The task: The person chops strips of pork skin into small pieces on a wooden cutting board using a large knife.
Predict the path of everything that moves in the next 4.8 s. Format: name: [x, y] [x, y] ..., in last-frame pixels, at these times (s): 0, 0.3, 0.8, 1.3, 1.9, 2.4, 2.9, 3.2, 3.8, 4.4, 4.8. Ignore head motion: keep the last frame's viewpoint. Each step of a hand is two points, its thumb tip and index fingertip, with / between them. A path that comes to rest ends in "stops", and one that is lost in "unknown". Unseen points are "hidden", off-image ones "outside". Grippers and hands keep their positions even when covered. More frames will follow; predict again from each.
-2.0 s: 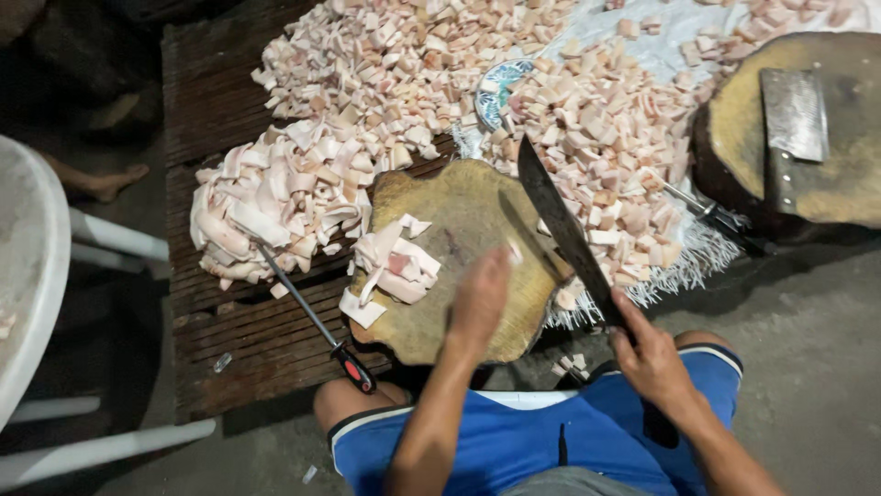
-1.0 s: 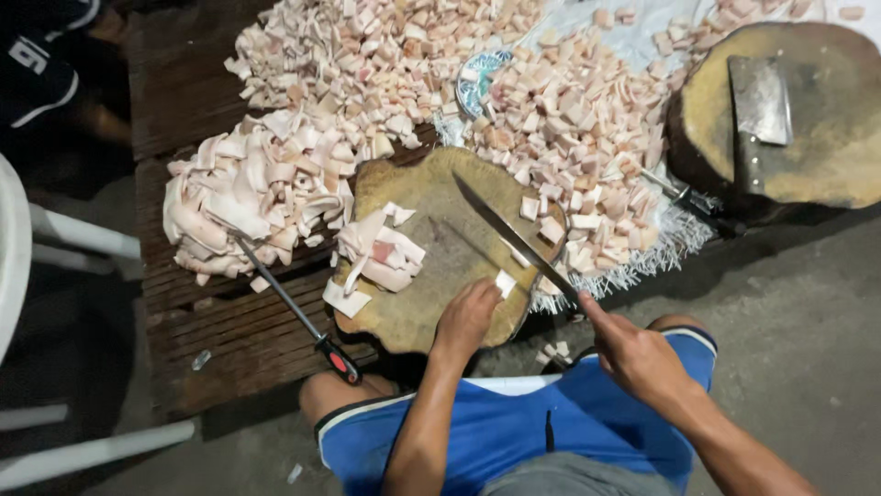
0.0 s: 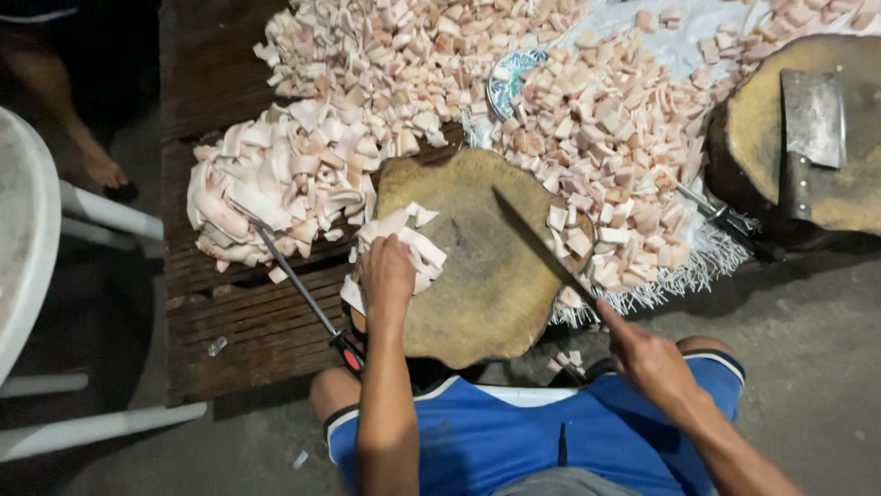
large machete knife: [553, 256] [555, 243] [584, 237] [567, 258] [559, 254] [538, 267] [517, 288] [568, 222] [531, 258] [546, 249] [536, 276]
pork skin strip: hidden [407, 249] [467, 221] [515, 299] [517, 310] [510, 311] [504, 315] [512, 304] [510, 304] [507, 311] [507, 313]
left hand: [406, 245]/[394, 232] [400, 227]/[393, 219] [450, 218]/[445, 207] [486, 314]/[474, 298] [502, 335]/[486, 310] [503, 335]/[486, 310] [499, 333]/[481, 312] [510, 319]/[494, 301] [514, 321]/[496, 305] [506, 328]/[486, 311] [501, 324]/[496, 317]
right hand: [619, 353]/[605, 299] [609, 332]/[602, 284] [628, 336]/[632, 290] [619, 354]/[617, 304] [622, 355]/[615, 303] [618, 368]/[594, 309] [594, 377]/[573, 321] [634, 359]/[641, 309] [604, 379]/[602, 330] [611, 379]/[610, 328] [608, 381]/[598, 325]

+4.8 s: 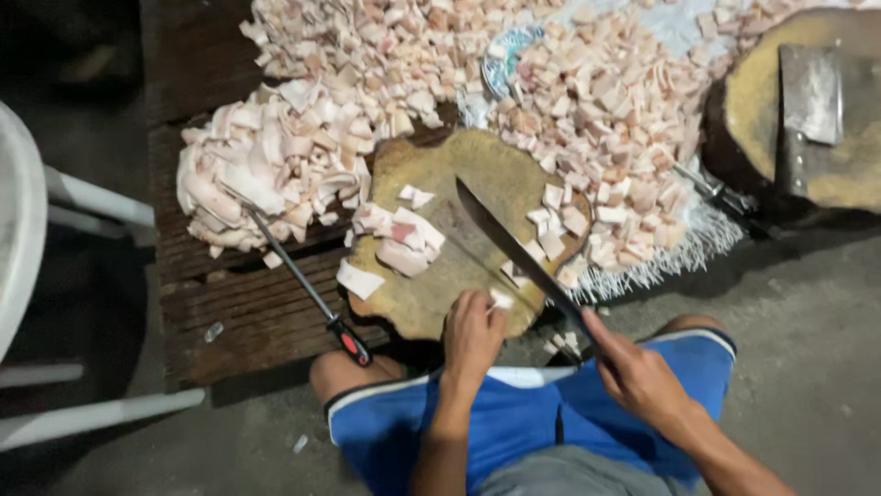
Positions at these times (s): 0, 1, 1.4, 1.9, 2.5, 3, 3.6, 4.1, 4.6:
large machete knife: [529, 262] [588, 186] [558, 231] [533, 265] [512, 271] [522, 294] [555, 234] [557, 237] [563, 233]
short pinkish pork skin strip: [401, 258] [437, 244] [525, 264] [522, 287] [511, 292] hidden hidden hidden hidden
pork skin strip: hidden hidden hidden hidden hidden hidden [421, 223] [429, 213] [519, 273]
left hand: [494, 311]/[489, 304] [455, 250]/[442, 240] [508, 284]/[520, 269] [508, 301]/[507, 289] [505, 301]/[501, 293] [418, 255]/[421, 233] [442, 226]/[440, 227] [455, 214]/[454, 207] [504, 307]/[512, 288]
right hand: [601, 365]/[591, 309] [635, 274]/[635, 234] [611, 326]/[610, 280] [613, 359]/[591, 300] [606, 359]/[578, 302] [608, 381]/[586, 327] [604, 302]/[593, 266] [602, 308]/[593, 270] [609, 313]/[609, 275]

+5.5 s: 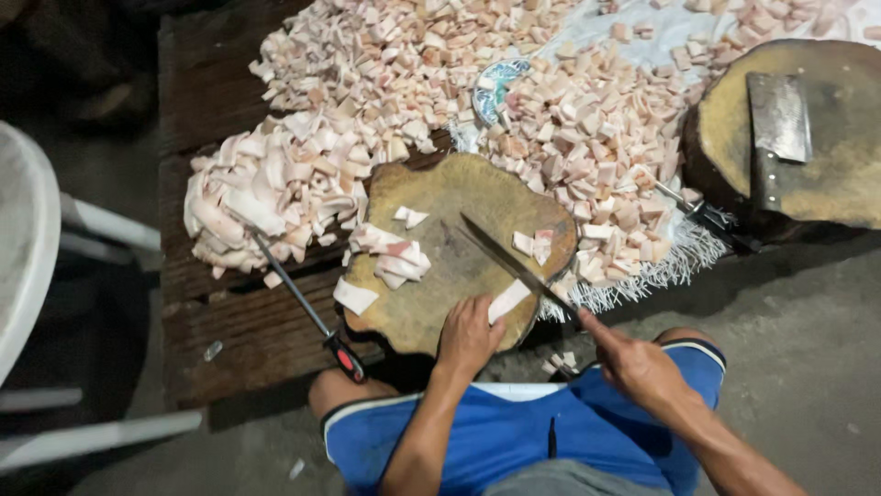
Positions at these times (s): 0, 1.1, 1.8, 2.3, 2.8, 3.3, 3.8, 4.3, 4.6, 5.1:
large machete knife: [523, 270] [507, 275] [522, 281] [544, 241] [563, 233] [554, 238] [546, 245] [537, 251] [531, 262] [529, 255]
long pork skin strip: [355, 296] [355, 296] [355, 296] [362, 299] [452, 275] [497, 301] [493, 303] [496, 303] [497, 296] [497, 296]
left hand: [501, 318]/[490, 295] [499, 318]/[491, 305] [482, 316]/[470, 303] [368, 298]/[338, 297] [449, 294]/[439, 272] [479, 318]/[474, 302] [477, 318]/[475, 304] [478, 316]/[479, 301] [483, 315]/[481, 292] [482, 309]/[474, 292]
right hand: [602, 356]/[581, 302] [591, 368]/[568, 310] [598, 372]/[584, 322] [607, 326]/[596, 281] [609, 321]/[611, 282] [619, 342]/[614, 295] [613, 343]/[600, 292] [609, 353]/[591, 297] [596, 358]/[576, 303] [592, 351]/[578, 305]

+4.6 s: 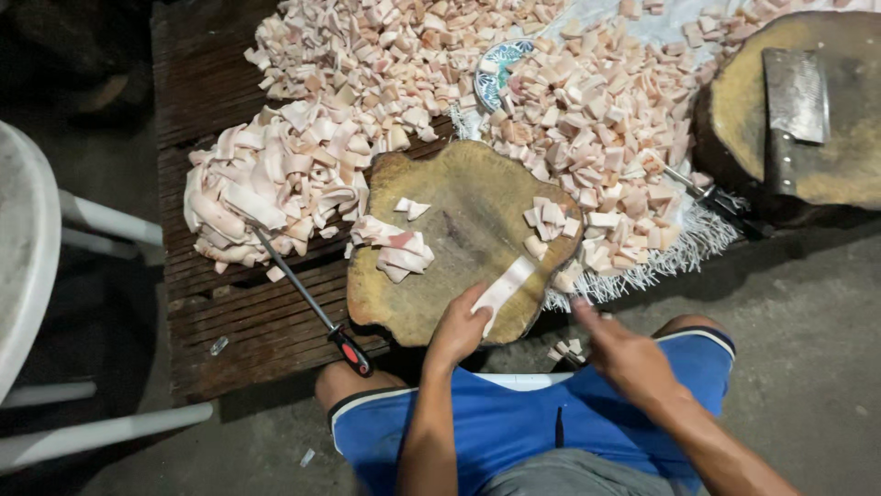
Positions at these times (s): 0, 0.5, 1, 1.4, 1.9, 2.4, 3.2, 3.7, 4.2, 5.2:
large machete knife: [537, 255] [536, 247] [543, 236] [539, 226] [532, 237] [513, 256] [513, 313] [544, 199] [549, 228] [567, 201]
long pork skin strip: [502, 289] [503, 289] [502, 298] [502, 298] [500, 300] [501, 307] hidden hidden hidden hidden
pink-streaked pork skin strip: hidden hidden [388, 236] [388, 236] [388, 236] [388, 236] [388, 236] [398, 230] [423, 233] [516, 289]
left hand: [488, 309]/[486, 285] [487, 302]/[479, 285] [488, 313]/[484, 296] [492, 309]/[485, 299] [494, 308]/[487, 300] [495, 305]/[487, 301] [438, 297]/[438, 294] [418, 241]/[423, 223] [422, 241]/[420, 227] [498, 313]/[496, 303]
right hand: [603, 353]/[584, 298] [599, 346]/[586, 299] [605, 350]/[596, 300] [615, 345]/[607, 291] [609, 349]/[597, 298] [601, 356]/[581, 301] [613, 392]/[581, 338] [611, 275]/[593, 229] [606, 309]/[601, 273] [635, 344]/[638, 298]

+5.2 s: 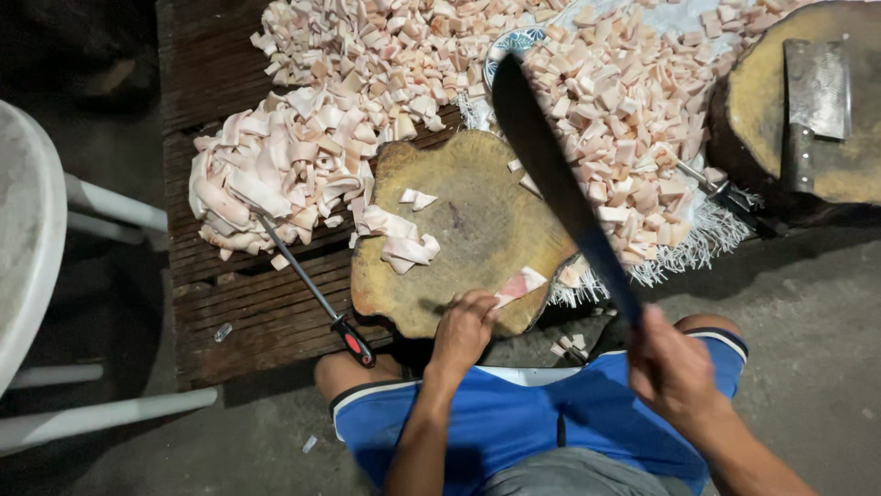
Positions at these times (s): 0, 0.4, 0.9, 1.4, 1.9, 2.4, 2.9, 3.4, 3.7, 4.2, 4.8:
large machete knife: [571, 200] [553, 229] [530, 254] [517, 266] [524, 263] [529, 231] [553, 238] [480, 273] [468, 289] [565, 251] [543, 252]
pink-streaked pork skin strip: [516, 288] [511, 294] [503, 298] [497, 301] hidden hidden hidden hidden hidden hidden hidden
thin pork skin strip: [410, 251] [410, 251] [410, 251] [410, 251] [414, 245] [430, 240] [498, 254] [494, 253] [483, 258] [501, 247] [505, 269]
long curled pork skin strip: [383, 225] [383, 225] [383, 225] [383, 225] [383, 225] [383, 225] [400, 238] [393, 238] [393, 260] [406, 256] [406, 256]
left hand: [497, 311]/[495, 301] [495, 315]/[494, 305] [496, 316]/[493, 309] [494, 316]/[491, 312] [398, 260]/[405, 239] [420, 243]/[426, 235] [485, 265]/[486, 239] [445, 285]/[442, 271] [433, 288]/[437, 279] [511, 256]/[497, 238] [508, 273]/[499, 265]
right hand: [635, 348]/[640, 302] [623, 341]/[617, 289] [615, 361]/[594, 299] [603, 365]/[580, 307] [618, 353]/[588, 300] [590, 306]/[582, 264] [610, 335]/[607, 288] [550, 359]/[537, 311] [556, 383]/[529, 326] [626, 358]/[623, 307] [608, 348]/[602, 299]

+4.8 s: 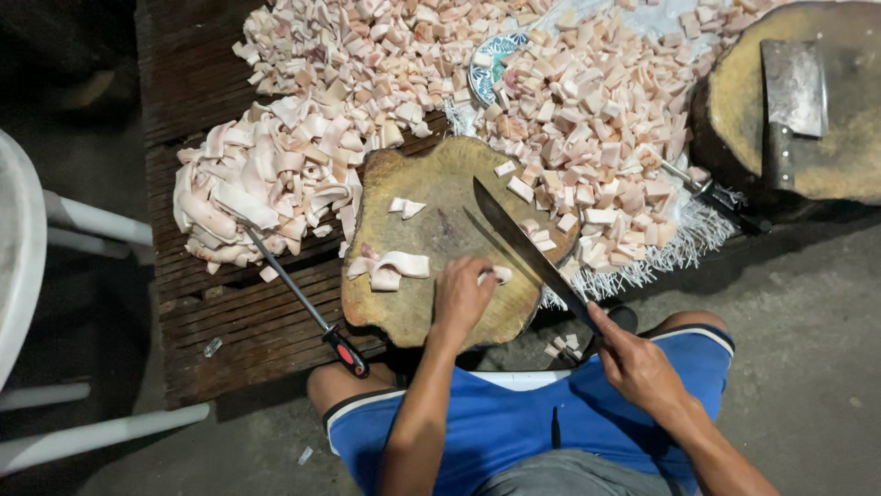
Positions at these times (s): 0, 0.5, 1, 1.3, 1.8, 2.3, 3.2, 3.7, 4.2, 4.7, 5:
large machete knife: [533, 255] [533, 241] [533, 269] [554, 222] [552, 236] [530, 245] [499, 271] [504, 291] [500, 317] [563, 167] [573, 184]
thin pork skin strip: [496, 274] [502, 262] [498, 283] [501, 281] [484, 298] [484, 300] [494, 289] [494, 291] [491, 297] hidden hidden
long curled pork skin strip: [395, 266] [395, 266] [395, 266] [395, 266] [395, 266] [395, 266] [395, 266] [395, 266] [395, 266] [397, 268] [455, 266]
left hand: [499, 278]/[490, 270] [510, 271]/[504, 269] [497, 298]/[486, 277] [495, 303]/[485, 283] [479, 324]/[465, 298] [474, 325]/[467, 303] [488, 314]/[481, 295] [491, 314]/[480, 304] [425, 299]/[413, 290] [395, 271]/[384, 264] [441, 260]/[442, 257]
right hand: [601, 349]/[593, 300] [604, 345]/[596, 294] [621, 367]/[594, 305] [631, 356]/[630, 304] [628, 361]/[624, 309] [613, 359]/[602, 302] [587, 362]/[560, 311] [587, 374]/[564, 324] [605, 396]/[569, 341] [627, 249]/[613, 204] [622, 270]/[621, 229]

